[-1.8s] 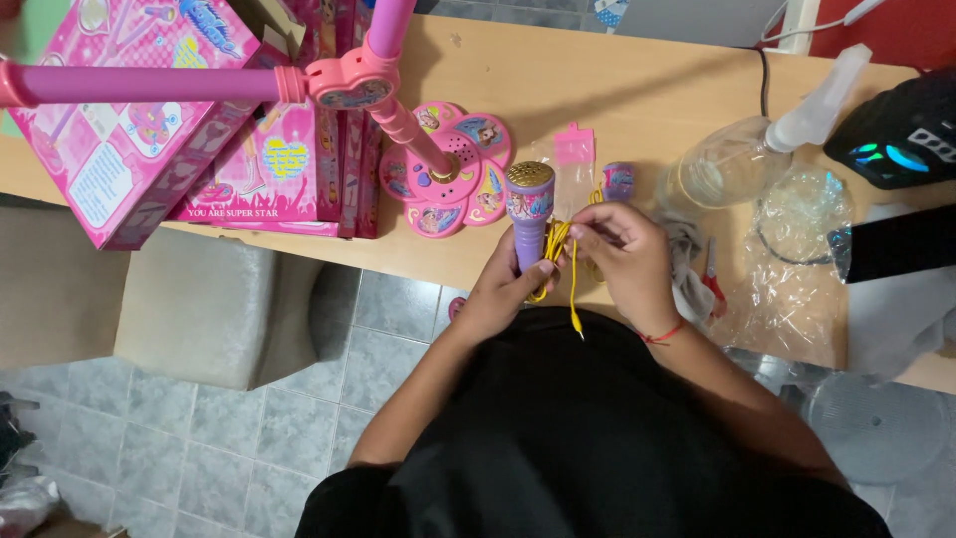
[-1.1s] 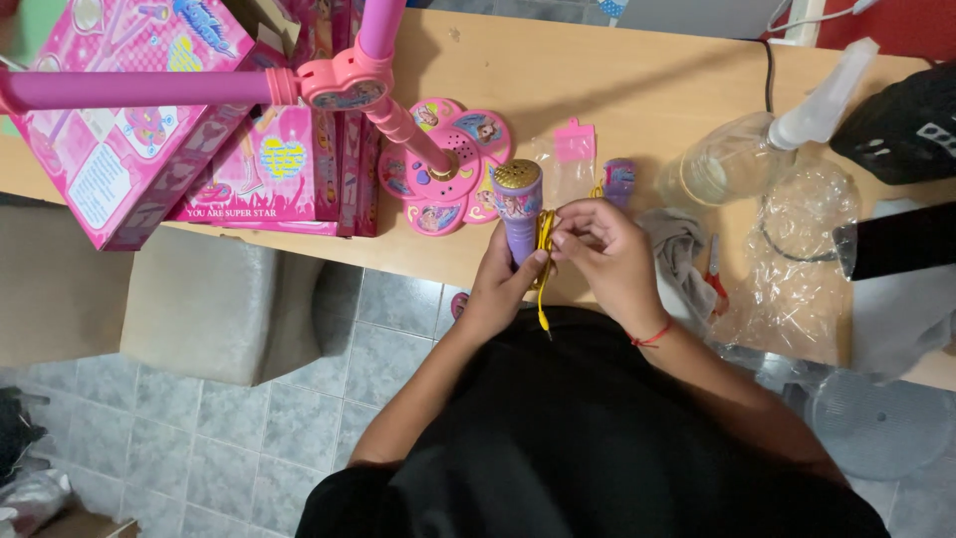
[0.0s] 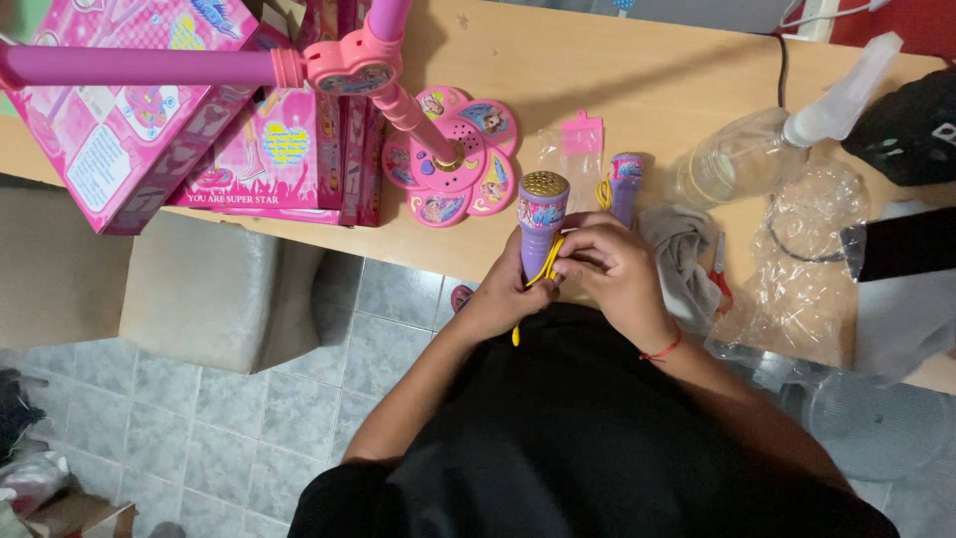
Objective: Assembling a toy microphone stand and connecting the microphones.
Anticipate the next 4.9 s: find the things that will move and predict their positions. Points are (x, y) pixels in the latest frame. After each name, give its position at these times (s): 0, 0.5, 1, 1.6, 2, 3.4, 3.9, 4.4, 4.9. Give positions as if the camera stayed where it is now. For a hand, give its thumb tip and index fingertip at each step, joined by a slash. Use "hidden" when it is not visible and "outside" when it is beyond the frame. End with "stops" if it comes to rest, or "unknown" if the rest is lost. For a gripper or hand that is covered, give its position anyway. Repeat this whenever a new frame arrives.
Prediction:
purple toy microphone with yellow cord: (538, 233) (544, 231) (553, 230) (554, 231) (551, 233) (553, 253) (513, 266) (436, 298) (411, 300)
left hand: (548, 284)/(545, 229) (534, 268)/(558, 225) (550, 274)/(565, 237) (550, 270)/(566, 244) (539, 268)/(560, 240) (537, 314)/(554, 287) (485, 320)/(506, 301) (408, 337)/(424, 328) (390, 330)/(401, 309)
right hand: (549, 261)/(559, 250) (554, 264)/(567, 254) (561, 262)/(568, 255) (560, 271)/(567, 265) (556, 264)/(560, 257) (536, 295)/(509, 277) (473, 328)/(465, 274) (403, 325)/(414, 294) (373, 316)/(389, 294)

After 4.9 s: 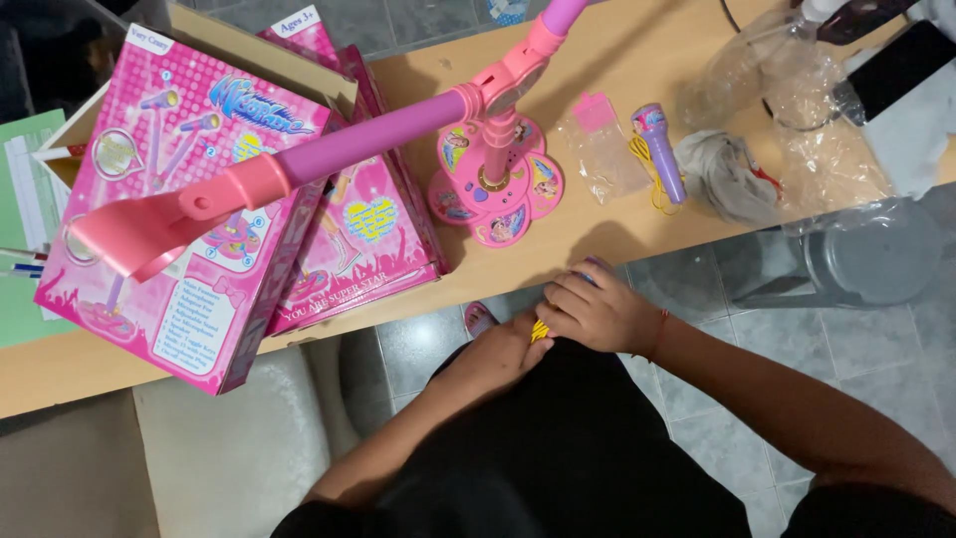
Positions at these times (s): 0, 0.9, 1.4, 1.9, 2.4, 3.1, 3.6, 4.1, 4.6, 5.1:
purple toy microphone with yellow cord: (560, 306) (501, 311) (415, 358) (219, 428) (229, 411) (447, 390) (582, 303) (651, 275) stops
small clear plastic bag: (605, 157) (605, 157) (605, 157) (605, 157) (605, 157) (612, 163) (626, 251) (646, 221) (649, 214) (632, 215)
left hand: (552, 344)/(539, 326) (506, 340)/(492, 327) (430, 379)/(427, 376) (225, 459)/(217, 444) (208, 448)/(218, 418) (426, 426)/(429, 397) (566, 338)/(577, 345) (627, 296)/(637, 262) (626, 289)/(641, 258) (623, 294)/(631, 261)
right hand: (545, 332)/(542, 309) (489, 341)/(481, 341) (414, 380)/(407, 384) (195, 428)/(169, 405) (312, 395)/(314, 390) (624, 198)/(634, 181) (667, 274)/(662, 274) (696, 263)/(697, 245) (679, 247)/(664, 246) (616, 245)/(618, 230)

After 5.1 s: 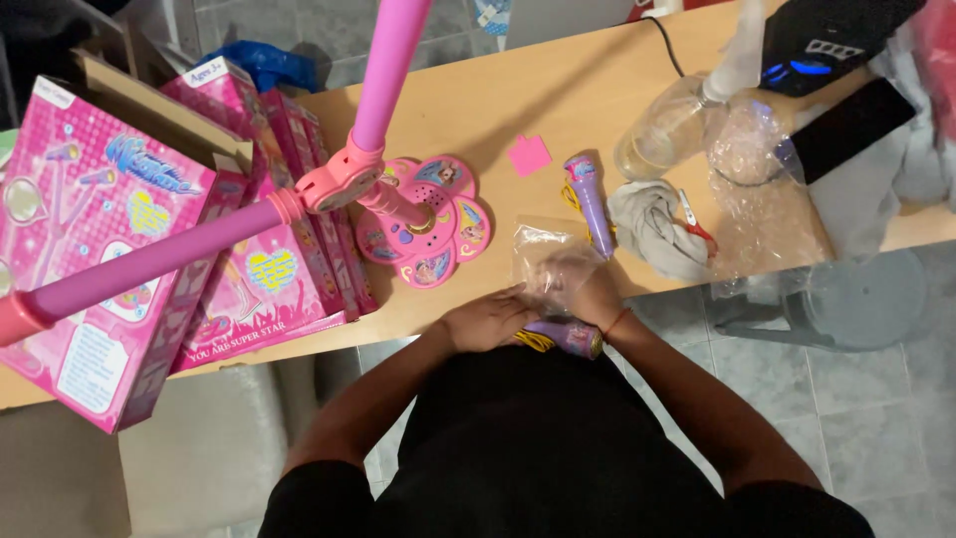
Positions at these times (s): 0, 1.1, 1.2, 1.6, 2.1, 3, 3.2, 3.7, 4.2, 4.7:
purple toy microphone with yellow cord: (556, 335) (559, 283) (556, 268) (560, 225) (559, 225) (552, 272) (553, 276) (550, 256) (558, 279) (569, 287)
small clear plastic bag: (554, 262) (546, 229) (531, 209) stops
thin white twist tie: hidden (638, 238) (637, 243) (585, 266) hidden hidden hidden hidden (526, 254) (540, 238)
left hand: (528, 347)/(540, 314) (543, 309)/(550, 274) (536, 298)/(539, 266) (544, 266)/(534, 238) (541, 265)/(531, 243) (539, 281)/(525, 262) (534, 278)/(522, 267) (525, 262)/(517, 261) (531, 286)/(520, 276) (542, 293)/(533, 278)
right hand: (540, 290)/(543, 274) (641, 226)/(639, 219) (642, 235)/(643, 220) (583, 265)/(580, 258) (559, 248)/(536, 236) (541, 276)/(532, 258) (549, 270)/(538, 233) (578, 239)/(548, 211) (520, 244)/(523, 236) (525, 233)/(528, 228)

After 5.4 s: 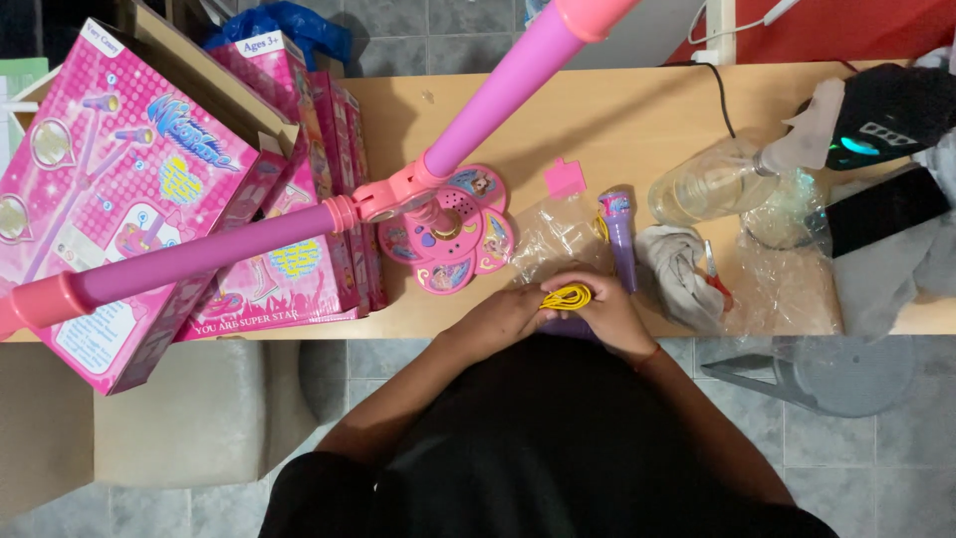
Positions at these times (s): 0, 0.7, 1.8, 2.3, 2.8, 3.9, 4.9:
purple toy microphone with yellow cord: (571, 320) (567, 319) (551, 315) (552, 312) (548, 312) outside outside
left hand: (557, 313)/(551, 302) (559, 315)/(551, 304) (550, 301)/(541, 290) (561, 292)/(550, 294) (550, 300)/(546, 290) outside outside
right hand: (552, 286)/(546, 279) (549, 280)/(552, 272) (570, 299)/(559, 303) (554, 282)/(550, 291) (551, 284)/(550, 302) outside outside

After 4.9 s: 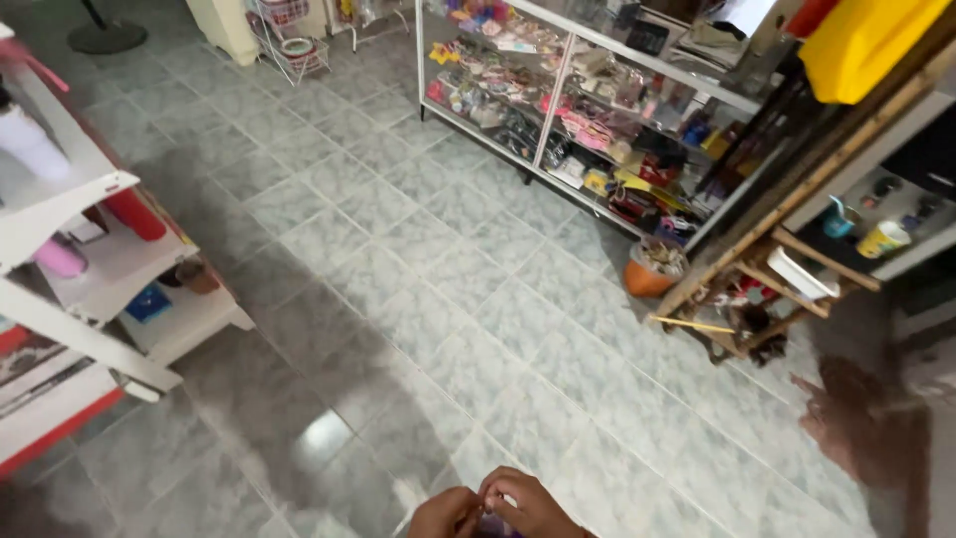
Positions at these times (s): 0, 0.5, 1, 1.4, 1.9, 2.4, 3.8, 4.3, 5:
purple toy microphone with yellow cord: (490, 523) (443, 316) (460, 218) (476, 266) (489, 415) outside hidden hidden hidden
left hand: (479, 513)/(478, 511) (443, 318)/(441, 314) (461, 215)/(462, 219) (479, 253)/(476, 250) (500, 413)/(496, 408) outside unknown
right hand: (486, 499)/(487, 509) (439, 273)/(438, 288) (470, 197)/(466, 209) (491, 266)/(486, 272) (508, 413)/(504, 416) outside unknown

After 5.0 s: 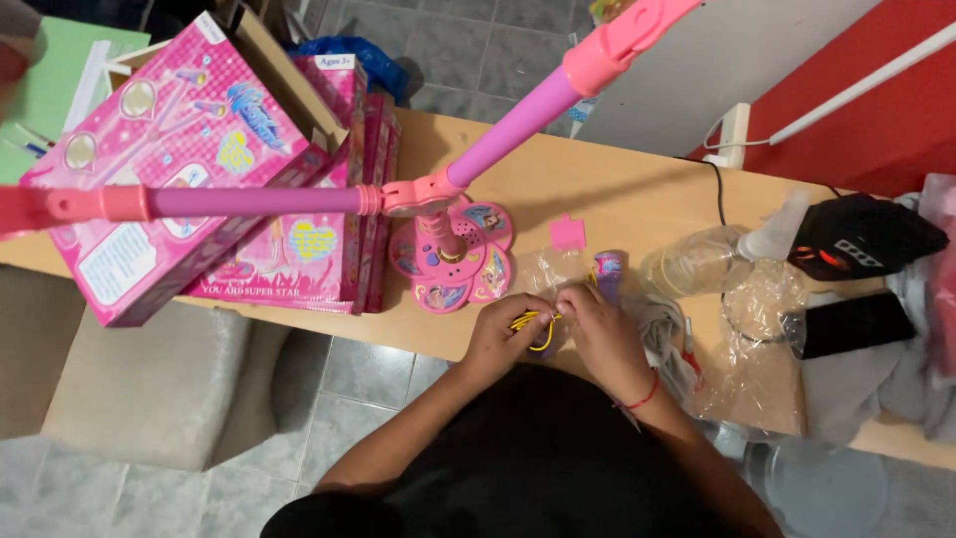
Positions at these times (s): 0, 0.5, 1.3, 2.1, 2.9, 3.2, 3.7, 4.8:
purple toy microphone with yellow cord: (548, 335) (546, 333) (550, 339) (550, 341) (531, 336) (504, 340) (490, 333) (515, 313)
left hand: (550, 314)/(554, 312) (565, 317)/(555, 293) (563, 327)/(562, 321) (547, 319)/(559, 304) (501, 297)/(519, 292) (459, 306)/(470, 298) (445, 332)/(455, 306) (489, 345)/(486, 315)
right hand: (559, 305)/(563, 307) (570, 296)/(560, 303) (565, 309)/(559, 316) (561, 318)/(556, 318) (552, 328)/(550, 295) (522, 352)/(514, 326) (514, 337)/(499, 321) (494, 330)/(494, 317)

